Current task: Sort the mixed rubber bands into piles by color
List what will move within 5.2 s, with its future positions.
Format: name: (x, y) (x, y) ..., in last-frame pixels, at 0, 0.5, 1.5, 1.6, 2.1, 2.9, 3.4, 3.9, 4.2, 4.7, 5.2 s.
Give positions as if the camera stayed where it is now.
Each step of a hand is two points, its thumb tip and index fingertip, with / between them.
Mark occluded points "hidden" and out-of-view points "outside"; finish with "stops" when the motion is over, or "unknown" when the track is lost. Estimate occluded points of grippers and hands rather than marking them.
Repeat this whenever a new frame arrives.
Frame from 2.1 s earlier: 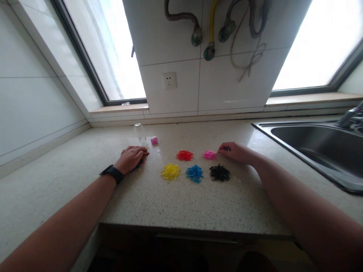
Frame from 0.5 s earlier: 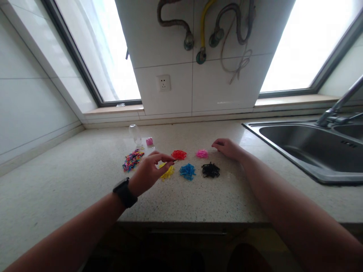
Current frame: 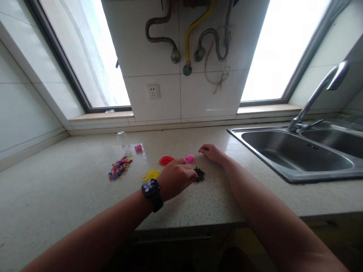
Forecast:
red rubber band: hidden hidden hidden hidden hidden hidden (161, 149) (171, 152) (172, 155) stops
left hand: (196, 179)/(196, 180) (195, 183)/(198, 182) (181, 243)/(179, 236) (181, 243)/(176, 236) (180, 244)/(174, 237) (181, 241)/(176, 236) (180, 244)/(172, 236) (179, 243)/(174, 236) (180, 244)/(174, 237) (179, 243)/(176, 237) (169, 205)/(176, 205)
right hand: (200, 150)/(199, 152) (200, 150)/(199, 152) (191, 149)/(190, 151) (182, 150)/(181, 151) (141, 160)/(140, 160) (132, 159)/(134, 158) (162, 150)/(163, 151) (172, 153)/(173, 153) (174, 155)/(175, 155) (189, 146)/(189, 147) (191, 149)/(190, 149)

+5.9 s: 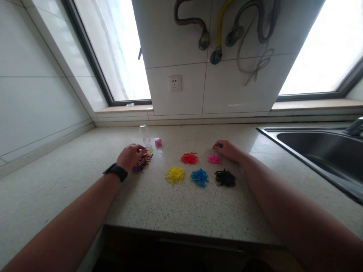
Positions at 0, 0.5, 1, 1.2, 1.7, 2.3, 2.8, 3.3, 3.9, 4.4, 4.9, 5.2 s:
yellow rubber band: hidden hidden (159, 147) (167, 149) (172, 160) (168, 174) hidden hidden hidden hidden hidden hidden
left hand: (145, 150)/(145, 150) (147, 152)/(146, 153) (157, 147)/(157, 149) (164, 147)/(164, 150) (170, 158)/(169, 160) (166, 173)/(166, 173) (189, 196)/(180, 198) (202, 230)/(189, 225) (202, 230)/(189, 225) (201, 230)/(189, 225) (201, 232)/(189, 227) (201, 232)/(189, 228)
right hand: (215, 148)/(214, 148) (215, 148)/(214, 149) (215, 148)/(214, 149) (215, 148)/(214, 149) (215, 148)/(214, 149) (215, 148)/(214, 148) (215, 148)/(214, 148) (214, 148)/(214, 149) (214, 148)/(214, 148) (214, 148)/(214, 149) (211, 147)/(210, 147) (177, 151)/(176, 150)

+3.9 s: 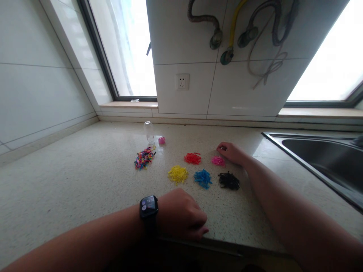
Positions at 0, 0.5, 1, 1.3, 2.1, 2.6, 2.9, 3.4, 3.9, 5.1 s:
black rubber band: hidden hidden hidden hidden (155, 153) (194, 153) (231, 170) (233, 174) hidden hidden
left hand: (204, 231)/(191, 226) (204, 231)/(191, 225) (204, 233)/(191, 227) (204, 233)/(191, 229) (203, 240)/(189, 229) (201, 236)/(188, 229) (201, 234)/(189, 229) stops
right hand: (218, 150)/(218, 150) (218, 150)/(217, 150) (215, 148)/(214, 148) (182, 150)/(180, 149) (158, 152)/(158, 152) (198, 155)/(198, 155) (236, 171)/(237, 173) (240, 179)/(242, 179) (237, 172)/(245, 176) (235, 163)/(233, 165)

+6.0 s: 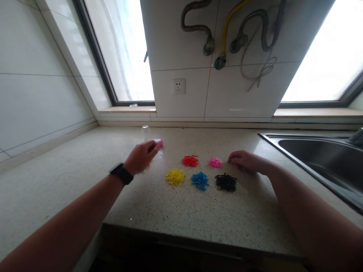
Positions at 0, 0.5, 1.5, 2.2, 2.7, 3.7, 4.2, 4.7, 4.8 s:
pink rubber band: hidden hidden hidden (192, 168) (219, 161) hidden hidden hidden hidden
left hand: (158, 148)/(157, 152) (145, 154)/(144, 154) (150, 151)/(149, 152) (191, 166)/(189, 167) (219, 162)/(216, 162) (225, 226)/(227, 225) (216, 251)/(214, 248) (219, 259)/(212, 252) (219, 261)/(211, 252)
right hand: (230, 162)/(229, 164) (230, 162)/(229, 164) (230, 162)/(229, 164) (230, 162)/(228, 164) (230, 162)/(227, 163) (230, 162)/(227, 163) (231, 162)/(228, 163) (204, 151)/(201, 152) (187, 152)/(186, 153)

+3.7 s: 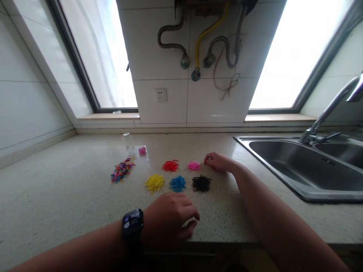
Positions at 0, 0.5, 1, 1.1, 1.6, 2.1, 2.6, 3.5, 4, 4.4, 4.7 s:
red rubber band: hidden hidden hidden hidden hidden (137, 163) (174, 153) (179, 158) (179, 157) (176, 156) (173, 159)
left hand: (194, 223)/(196, 222) (186, 248)/(184, 246) (188, 256)/(183, 250) (188, 258)/(182, 250) (188, 262)/(182, 249) (188, 263)/(180, 249) (188, 255)/(179, 248) stops
right hand: (207, 164)/(205, 165) (208, 164)/(206, 165) (181, 155)/(179, 156) (166, 157)/(165, 158) (137, 165)/(139, 162) (142, 162)/(143, 162) (177, 154)/(177, 155) (183, 159)/(183, 160) (183, 158)/(182, 159) (183, 162)/(178, 159) (178, 168)/(174, 162)

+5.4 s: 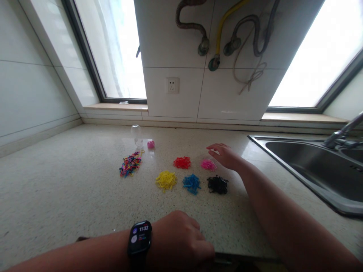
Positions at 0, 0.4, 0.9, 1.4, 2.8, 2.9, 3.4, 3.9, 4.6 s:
yellow rubber band: hidden hidden hidden hidden hidden hidden (151, 156) (168, 178) (166, 188)
left hand: (208, 264)/(199, 259) (193, 223)/(197, 223) (138, 150)/(141, 147) (140, 154)/(140, 155) (141, 154)/(140, 155) (140, 153)/(140, 155) (149, 155)/(148, 156) (167, 178)/(167, 178) (167, 190)/(166, 190)

